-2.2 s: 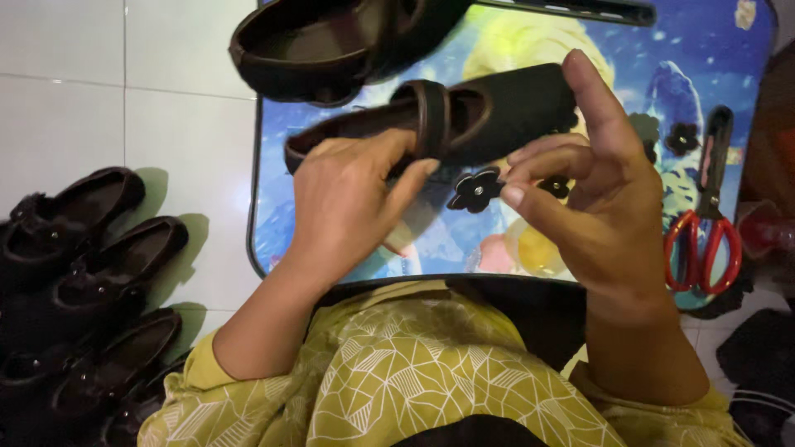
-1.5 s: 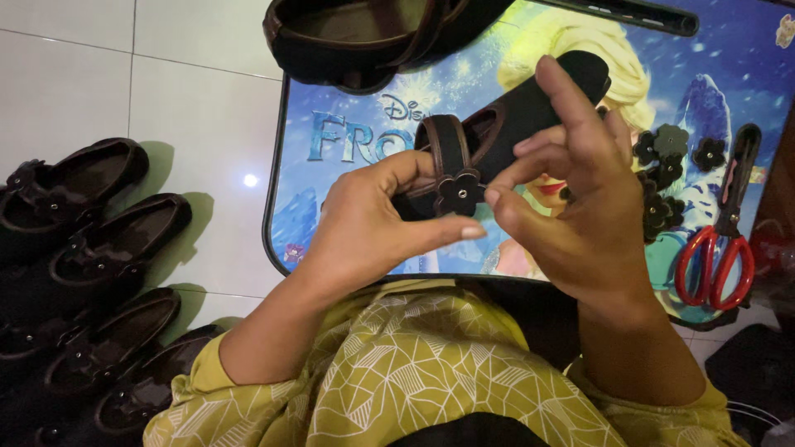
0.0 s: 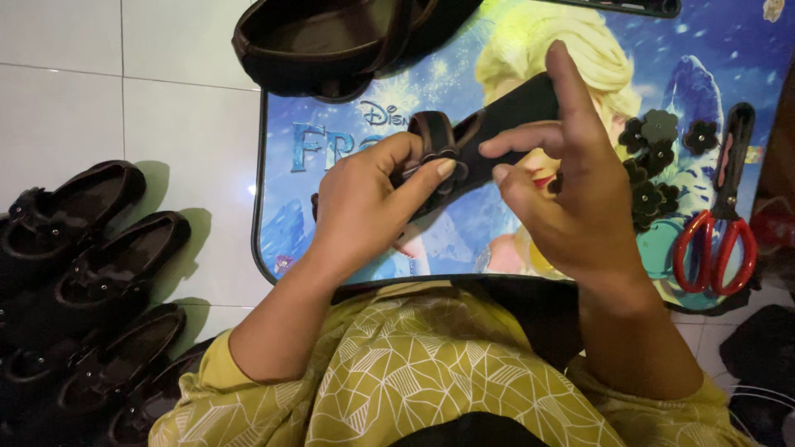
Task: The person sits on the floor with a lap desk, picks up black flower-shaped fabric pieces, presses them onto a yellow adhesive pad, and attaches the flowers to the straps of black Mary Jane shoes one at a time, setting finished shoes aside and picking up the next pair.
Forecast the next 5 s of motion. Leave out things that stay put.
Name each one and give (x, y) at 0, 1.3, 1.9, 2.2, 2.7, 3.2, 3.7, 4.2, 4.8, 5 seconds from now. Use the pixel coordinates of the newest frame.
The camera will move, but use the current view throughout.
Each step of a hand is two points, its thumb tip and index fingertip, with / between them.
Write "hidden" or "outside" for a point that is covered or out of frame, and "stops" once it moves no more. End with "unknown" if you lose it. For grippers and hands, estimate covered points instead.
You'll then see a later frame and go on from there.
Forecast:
black Mary Jane shoe: (447, 151) (441, 180) (373, 142) (402, 128) (397, 133) stops
black fabric flower: (445, 171) (450, 209) (424, 159) (409, 131) (384, 83) stops
black fabric flower: (555, 185) hidden (538, 182) (547, 173) (496, 233) (473, 216) (473, 217) (476, 220) (518, 254) (523, 257)
left hand: (449, 169)/(435, 173) (420, 174)/(449, 149) (330, 155)/(310, 79) (399, 180)/(359, 100) (504, 240)/(504, 236) (476, 221)/(483, 205) (473, 222)/(481, 204) (476, 223)/(484, 205) (502, 262)/(529, 221) (506, 263)/(531, 218)
right hand: (500, 174)/(565, 56) (562, 200)/(647, 111) (542, 194)/(602, 107) (552, 186)/(627, 110) (517, 262)/(592, 229) (485, 287)/(515, 242) (491, 286)/(523, 245) (502, 306)/(535, 283) (563, 281)/(552, 259) (553, 279)/(540, 257)

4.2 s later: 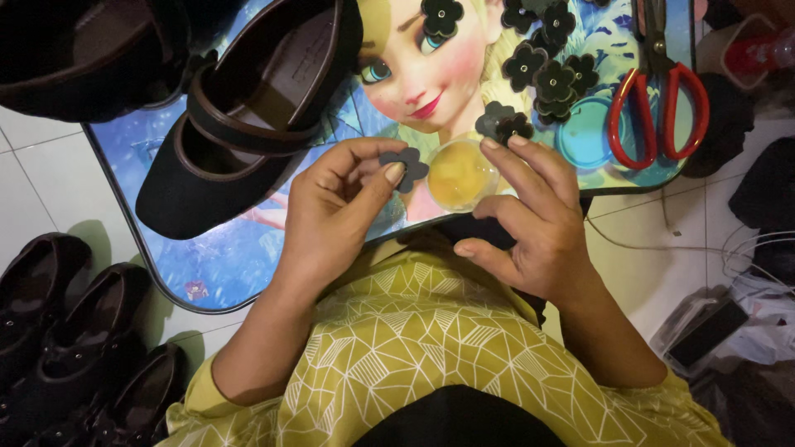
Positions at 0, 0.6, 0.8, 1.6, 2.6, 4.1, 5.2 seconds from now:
black Mary Jane shoe: (248, 114) (248, 114) (248, 114) (248, 114) (248, 114) (271, 161) (271, 171)
black fabric flower: (204, 62) (204, 62) (204, 62) (204, 62) (204, 62) hidden (267, 115)
black fabric flower: (404, 169) (451, 190) (457, 192) (451, 191) (440, 201) (342, 168) (347, 186)
left hand: (397, 174)/(402, 151) (430, 206)/(446, 152) (434, 207)/(447, 148) (429, 201)/(425, 124) (409, 209)/(411, 133) (337, 204)/(313, 174) (345, 200)/(320, 204)
right hand: (454, 249)/(484, 212) (500, 205)/(475, 186) (491, 206)/(464, 189) (502, 204)/(477, 187) (480, 191)/(491, 169) (369, 160)/(293, 66) (369, 204)/(294, 96)

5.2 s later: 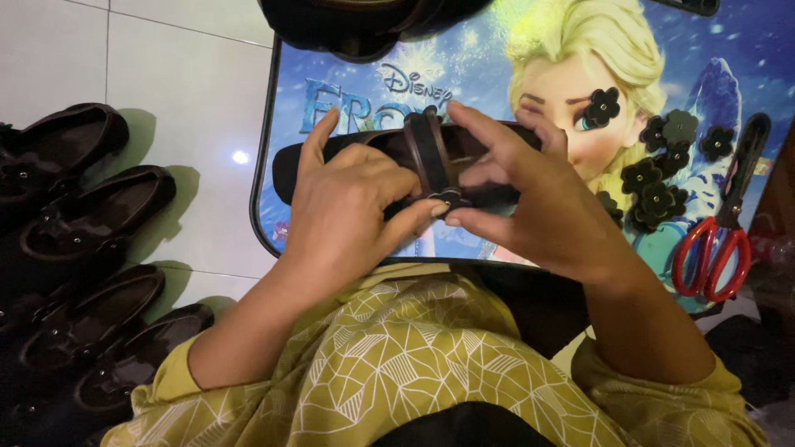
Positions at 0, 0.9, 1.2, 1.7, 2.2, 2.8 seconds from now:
black Mary Jane shoe: (416, 161) (401, 149) (374, 141) (320, 107) (337, 100) (330, 93)
black fabric flower: (431, 113) (406, 106) (360, 91) (292, 48) (311, 40) hidden
black fabric flower: (447, 201) hidden hidden hidden (337, 151) (343, 152)
left hand: (438, 212)/(409, 205) (407, 206)/(375, 207) (373, 200)/(349, 184) (326, 164)/(312, 157) (343, 165)/(322, 148) (330, 156)/(288, 113)
right hand: (454, 225)/(455, 108) (526, 249)/(646, 172) (633, 254)/(792, 255) (646, 264)/(767, 262) (554, 271)/(582, 239) (559, 262)/(619, 237)

